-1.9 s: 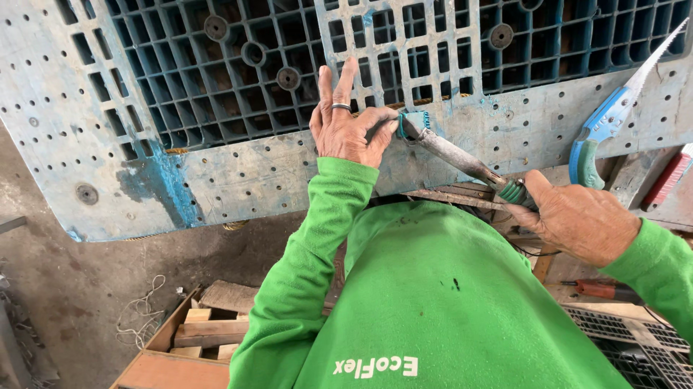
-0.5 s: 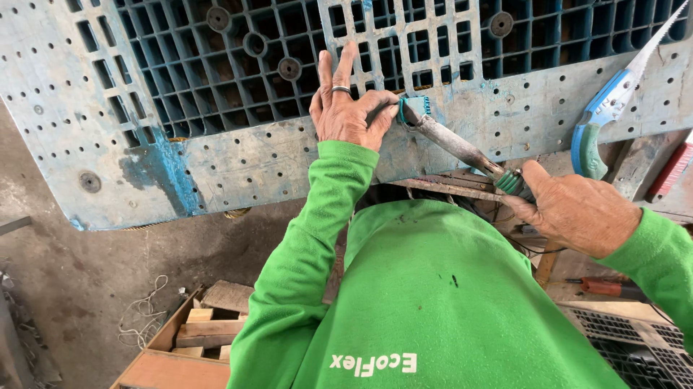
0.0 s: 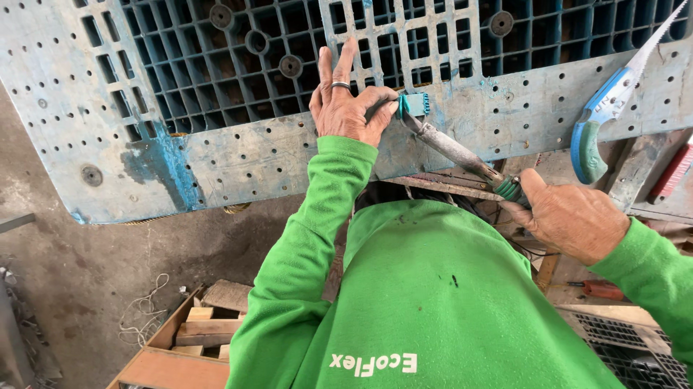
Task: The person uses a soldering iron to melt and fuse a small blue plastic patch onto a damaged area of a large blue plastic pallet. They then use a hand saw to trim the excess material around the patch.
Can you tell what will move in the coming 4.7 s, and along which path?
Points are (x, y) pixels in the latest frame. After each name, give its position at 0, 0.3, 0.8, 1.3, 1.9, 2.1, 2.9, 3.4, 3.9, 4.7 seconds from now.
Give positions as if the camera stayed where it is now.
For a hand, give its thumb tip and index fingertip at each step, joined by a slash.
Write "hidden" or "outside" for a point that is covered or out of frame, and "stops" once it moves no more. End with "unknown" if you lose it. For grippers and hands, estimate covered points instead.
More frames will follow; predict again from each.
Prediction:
green-handled soldering iron: (489, 174) (487, 171) (487, 167) (491, 160) (493, 159) (492, 160) (496, 156) (481, 164) (475, 166) (567, 258)
thin teal plastic strip: (400, 106) (398, 104) (395, 105) (392, 105) (392, 107) (391, 107) (395, 108) (390, 101) (386, 87) outside
left hand: (394, 110)/(394, 101) (392, 110)/(391, 100) (389, 109)/(387, 101) (385, 107)/(385, 100) (387, 109)/(385, 101) (386, 108)/(385, 103) (387, 117)/(385, 113) (394, 112)/(384, 98) (381, 93)/(376, 86) outside
right hand: (506, 208)/(537, 193) (504, 202)/(530, 187) (506, 197)/(530, 176) (510, 191)/(537, 170) (512, 190)/(539, 169) (512, 192)/(538, 169) (515, 188)/(545, 167) (503, 197)/(527, 181) (499, 205)/(527, 192) (546, 272)/(533, 264)

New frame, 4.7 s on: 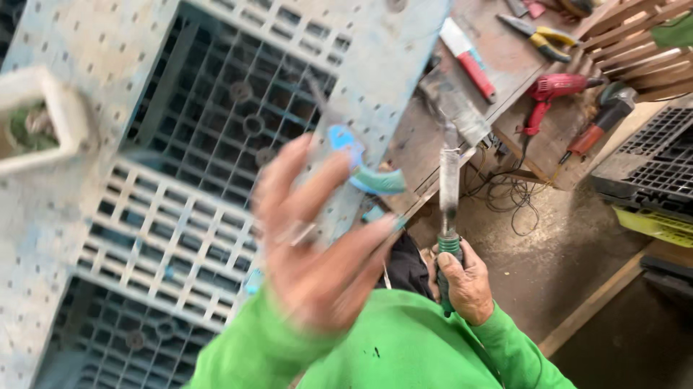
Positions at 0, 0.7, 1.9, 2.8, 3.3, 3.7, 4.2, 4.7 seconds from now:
green-handled soldering iron: (448, 221) (493, 205) (363, 293) (336, 282) stops
left hand: (378, 253)/(375, 231) (448, 62)/(443, 35) (236, 242)/(246, 236) (246, 245)/(255, 245) (243, 241)/(253, 245) (239, 238)/(250, 240) (244, 243)/(253, 244) (246, 241)/(253, 243)
right hand: (442, 255)/(438, 250) (486, 242)/(478, 225) (400, 333)/(384, 280) (378, 322)/(355, 275) (373, 318)/(350, 271) stops

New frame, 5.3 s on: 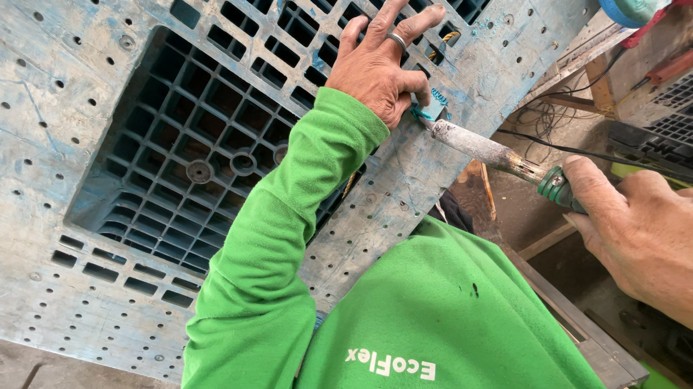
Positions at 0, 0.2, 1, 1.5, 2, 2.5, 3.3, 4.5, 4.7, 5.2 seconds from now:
green-handled soldering iron: (526, 170) (527, 168) (524, 164) (528, 162) (531, 147) (553, 184) (594, 192) (579, 150) (561, 152) (537, 185)
left hand: (407, 94)/(417, 100) (410, 94)/(417, 101) (410, 94)/(417, 101) (407, 93)/(420, 102) (405, 91)/(417, 103) (409, 97)/(420, 98) (431, 96)/(425, 94) (438, 169)/(428, 152) (432, 166)/(419, 143) (403, 143)/(396, 125)
right hand: (576, 221)/(571, 165) (574, 219)/(569, 163) (571, 216)/(567, 161) (567, 212)/(568, 160) (582, 186)/(573, 132) (589, 234)/(583, 177) (584, 237)/(579, 201) (560, 209)/(549, 179) (567, 196)/(548, 180) (568, 230)/(558, 207)

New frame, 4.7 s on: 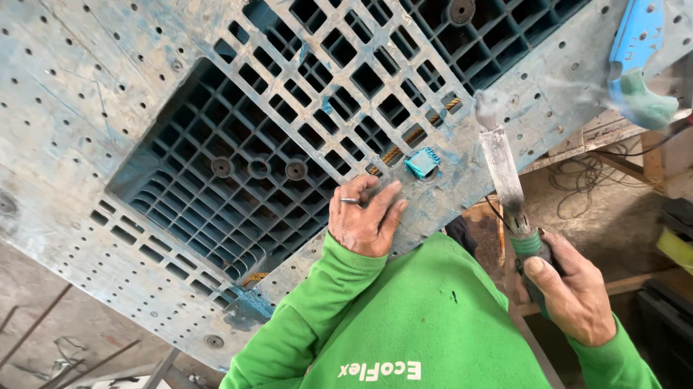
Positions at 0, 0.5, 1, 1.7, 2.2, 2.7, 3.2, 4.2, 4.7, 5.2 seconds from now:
green-handled soldering iron: (516, 219) (505, 243) (514, 229) outside outside outside outside hidden hidden hidden
blue-handled hand saw: (638, 35) (638, 35) (638, 35) (638, 35) (638, 35) (638, 35) outside (569, 138) (490, 163) (466, 159)
left hand: (402, 205)/(392, 183) (379, 180)/(373, 164) (357, 148)/(348, 136) (520, 205)/(519, 185) (596, 176)/(593, 167) (558, 201)/(561, 196) (473, 203)/(451, 197) (486, 184)/(451, 176) (473, 182)/(444, 178) (461, 180)/(437, 175)
right hand: (527, 260)/(518, 241) (531, 292)/(531, 268) (570, 272)/(562, 261) outside outside outside outside outside/(628, 102) (596, 174)/(533, 141) (600, 154)/(503, 147)

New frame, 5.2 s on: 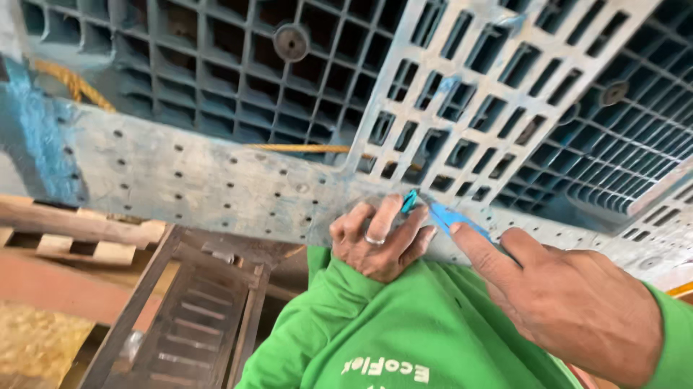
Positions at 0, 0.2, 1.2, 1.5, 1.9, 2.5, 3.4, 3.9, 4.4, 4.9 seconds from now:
blue-handled hand saw: (452, 221) (480, 253) (491, 290) (485, 290) (463, 278) (453, 271) (456, 267) (454, 263) (470, 261) (474, 269)
left hand: (431, 231)/(426, 215) (431, 236)/(425, 220) (414, 230)/(410, 210) (409, 232)/(413, 219) (442, 195)/(454, 185) (467, 180)/(473, 175) (467, 174)/(472, 171) (470, 172)/(471, 163) (469, 166)/(470, 166) (470, 164)/(468, 165)
right hand: (529, 306)/(481, 240) (523, 320)/(481, 254) (515, 345)/(523, 299) (507, 342)/(517, 299) (473, 343)/(485, 291) (444, 335)/(465, 284) (424, 329)/(455, 284) (425, 322)/(454, 275) (438, 319)/(464, 271) (443, 321)/(472, 274)

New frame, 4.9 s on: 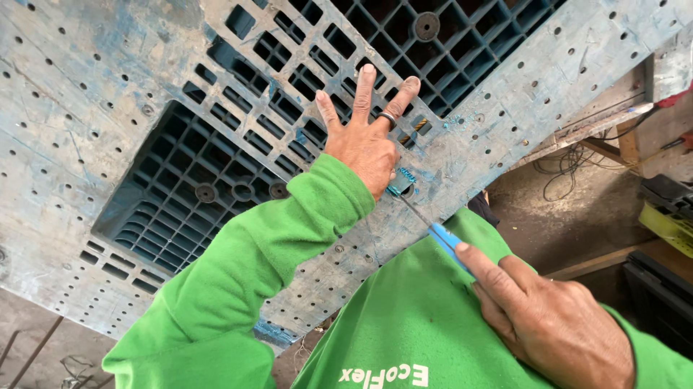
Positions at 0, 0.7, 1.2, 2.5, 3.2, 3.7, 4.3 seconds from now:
blue-handled hand saw: (445, 239) (449, 235) (452, 235) (447, 135) (449, 138) (442, 141) (596, 34)
left hand: (380, 171)/(384, 170) (390, 178)/(391, 169) (391, 179)/(390, 170) (358, 199)/(357, 201) (413, 219)/(369, 198) (415, 216)/(367, 199) (369, 240)/(347, 213)
right hand: (479, 299)/(462, 240) (486, 300)/(470, 242) (483, 292)/(474, 238) (458, 176)/(448, 146) (464, 184)/(449, 150) (457, 187)/(439, 151) (566, 106)/(616, 42)

